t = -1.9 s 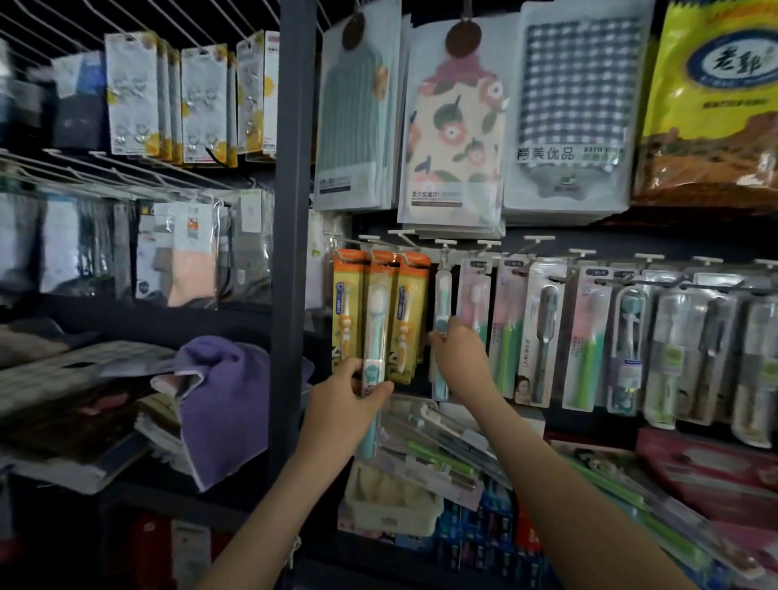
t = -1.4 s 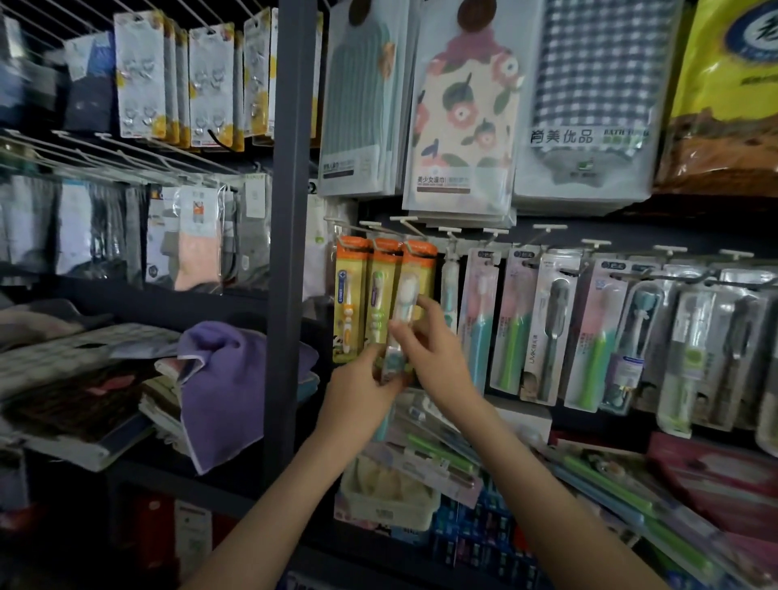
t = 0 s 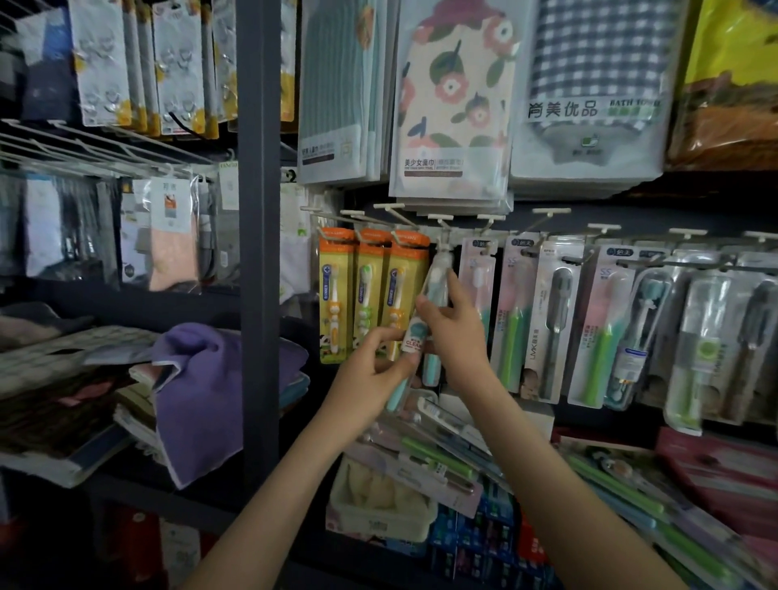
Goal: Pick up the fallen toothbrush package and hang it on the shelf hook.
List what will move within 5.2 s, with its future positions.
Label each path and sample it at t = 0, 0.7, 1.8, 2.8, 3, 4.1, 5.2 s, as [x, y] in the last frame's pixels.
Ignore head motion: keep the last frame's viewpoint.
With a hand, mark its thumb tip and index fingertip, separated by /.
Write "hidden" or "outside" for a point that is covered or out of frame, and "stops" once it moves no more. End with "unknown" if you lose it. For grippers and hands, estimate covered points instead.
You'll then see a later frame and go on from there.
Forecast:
left hand: [419, 351]/[415, 334] [410, 351]/[402, 328] outside/[766, 379] outside outside outside outside
right hand: [416, 297]/[445, 266] [424, 293]/[449, 252] outside outside outside outside outside

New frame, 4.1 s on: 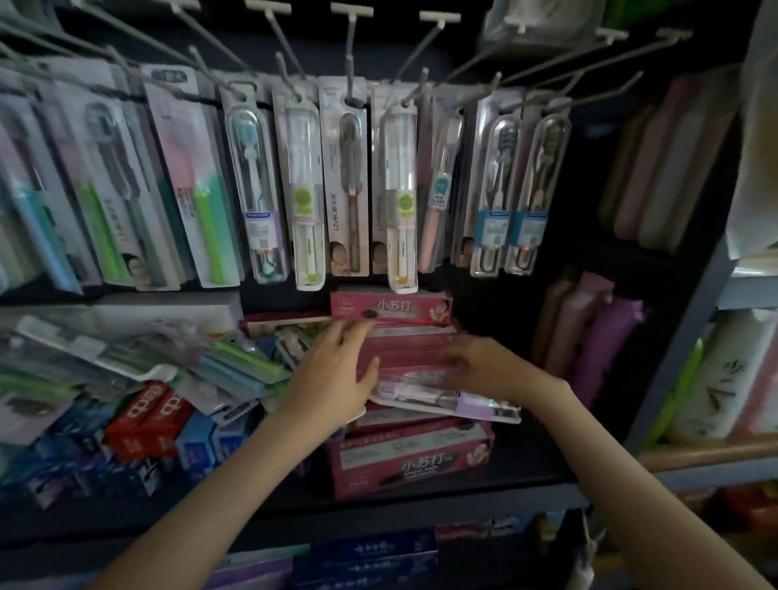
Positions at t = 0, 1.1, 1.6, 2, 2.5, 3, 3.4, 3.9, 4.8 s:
slim pink toothbrush pack: [440, 192] [494, 202] [337, 209] outside outside outside outside stops
pink and teal toothbrush card pack: [34, 207] [34, 207] [34, 207] [34, 207] [34, 207] [34, 207] [34, 207] [34, 207] [19, 173]
white card pack with grey toothbrush: [125, 195] [125, 195] [125, 195] [125, 195] [125, 195] [125, 195] [125, 195] [125, 195] [113, 177]
left hand: [379, 350]/[374, 308] [423, 214]/[415, 150] [204, 242]/[187, 160] outside outside outside outside outside [65, 213]/outside
right hand: [439, 374]/[427, 352] [481, 181]/[488, 197] [273, 205]/[297, 200] outside outside outside outside outside [92, 189]/[135, 129]

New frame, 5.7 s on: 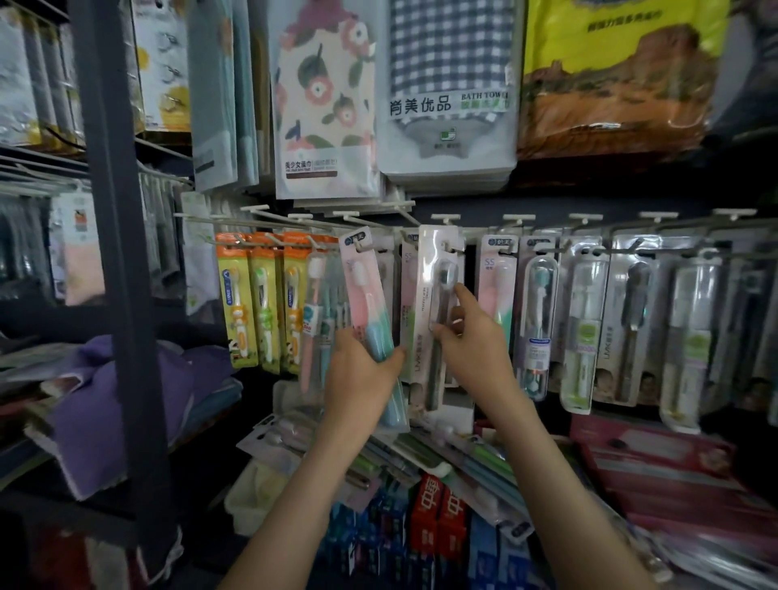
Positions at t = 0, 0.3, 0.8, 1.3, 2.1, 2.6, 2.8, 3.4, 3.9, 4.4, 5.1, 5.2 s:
pink and teal toothbrush card pack: [374, 326] [350, 331] [380, 347] [396, 393] [617, 474] [636, 485] [610, 489] stops
white card pack with grey toothbrush: [434, 319] [420, 323] [462, 345] [444, 403] [729, 496] [763, 499] outside stops
clear toothbrush case with green label: [690, 343] [690, 343] [690, 343] [690, 343] [690, 343] [690, 343] [690, 343] [704, 345] [743, 353] [707, 497] [690, 483] [690, 491]
left hand: [399, 342]/[368, 333] [382, 344]/[343, 334] [420, 367]/[381, 345] [435, 399]/[393, 378] [617, 514]/[597, 458] [665, 466]/[630, 425] [676, 423]/[656, 398] [655, 374]/[647, 323] [732, 398]/[712, 346] [632, 500]/[620, 454] [622, 485]/[609, 437] [624, 489]/[609, 439]
right hand: [436, 322]/[450, 277] [427, 322]/[440, 276] [447, 320]/[459, 272] [427, 369]/[431, 329] [719, 519]/[706, 451] [718, 465]/[742, 472] [716, 405]/[742, 413] [692, 336]/[718, 314] [723, 341]/[755, 324] [728, 514]/[680, 463] [662, 491]/[644, 434] [665, 497]/[650, 438]

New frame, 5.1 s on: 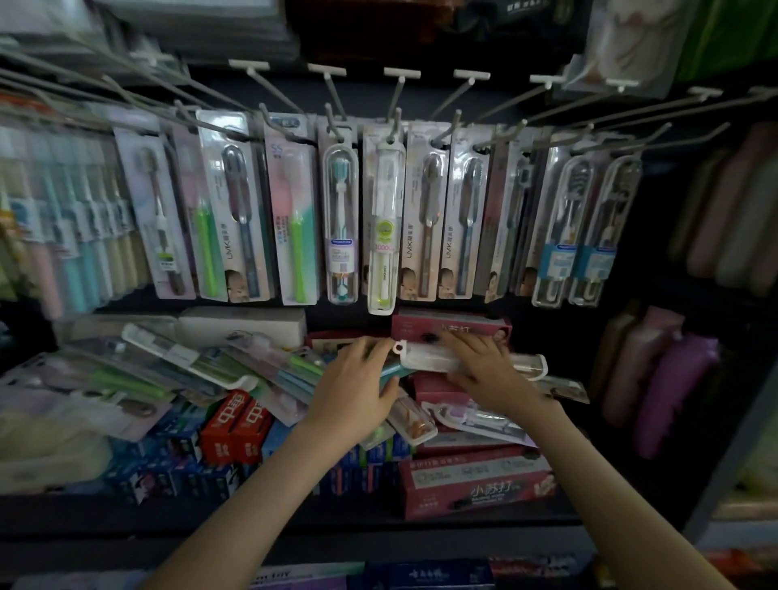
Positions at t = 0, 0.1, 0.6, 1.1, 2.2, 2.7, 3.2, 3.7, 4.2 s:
lilac toothbrush card pack: [158, 213] [158, 213] [158, 213] [150, 193] [157, 272] [451, 244] [518, 315] [458, 341] hidden
left hand: [400, 368]/[397, 328] [402, 371]/[398, 330] [251, 321]/[238, 267] [51, 245]/[17, 181] [105, 288]/[55, 202] [357, 289]/[344, 207] [490, 315]/[476, 264] [456, 360]/[453, 323] [516, 293]/[518, 260]
right hand: [448, 369]/[439, 324] [450, 374]/[443, 327] [341, 319]/[335, 267] [149, 252]/[164, 188] [179, 288]/[156, 217] [450, 286]/[483, 219] [549, 332]/[536, 291] [486, 344]/[460, 328] [545, 240]/[600, 215]

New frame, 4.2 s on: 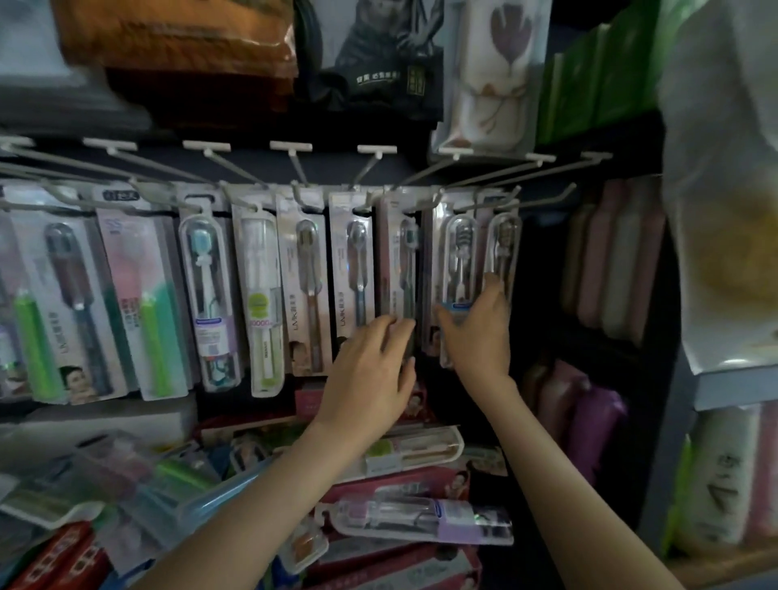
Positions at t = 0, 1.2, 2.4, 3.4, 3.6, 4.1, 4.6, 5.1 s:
clear toothbrush case with blue label: [457, 290] [63, 393] outside hidden hidden hidden outside outside
clear toothbrush case with blue label: [500, 268] [500, 268] [500, 268] [500, 268] [498, 281] [490, 298] [471, 309] [203, 341]
left hand: [408, 363]/[407, 326] outside outside [410, 339]/[410, 281] [415, 336]/[415, 279] [399, 344]/[399, 288] [382, 354]/[377, 290] [170, 405]/[155, 323]
right hand: [438, 301]/[489, 271] outside/[49, 384] outside [475, 291]/[543, 269] [484, 289]/[504, 284] [479, 284]/[498, 283] [461, 297]/[478, 293] [149, 356]/[208, 310]

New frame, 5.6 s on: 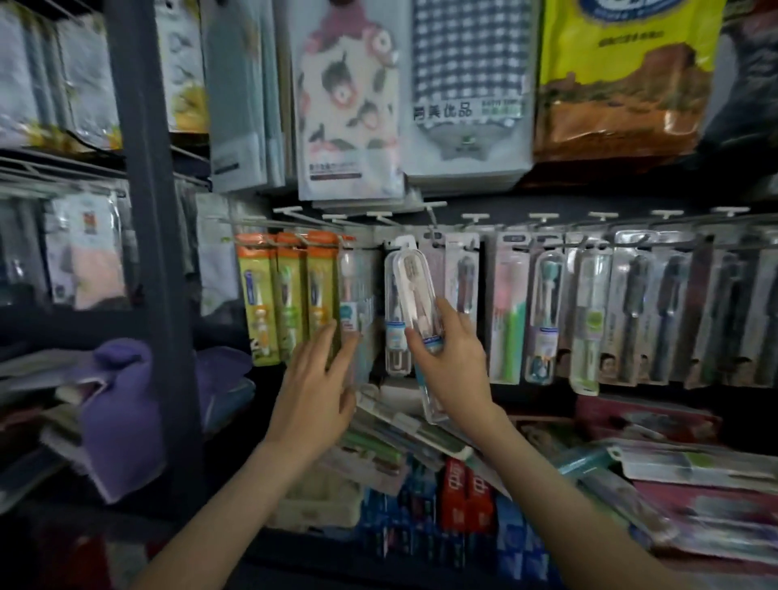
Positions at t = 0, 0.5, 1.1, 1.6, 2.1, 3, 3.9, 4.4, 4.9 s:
clear toothbrush case with blue label: [423, 333] [401, 318] [394, 316] [394, 316] [394, 316] [394, 316] hidden hidden hidden
teal toothbrush in clear case: [545, 317] [545, 317] [545, 317] [549, 311] [583, 328] [388, 335] [397, 336] [405, 327] [410, 320]
left hand: [344, 396]/[350, 335] [364, 366]/[363, 306] [535, 360]/[531, 316] [561, 326]/[524, 291] [565, 358]/[562, 308] [312, 372]/[295, 318] [365, 359]/[355, 304] [375, 354]/[369, 296] [408, 358]/[399, 304]
right hand: [409, 327]/[437, 287] [391, 315]/[417, 277] [598, 329]/[615, 309] [637, 344]/[654, 309] [588, 351]/[591, 322] [378, 332]/[402, 274] [394, 333]/[407, 280] [401, 318]/[416, 262] [421, 325]/[436, 283]

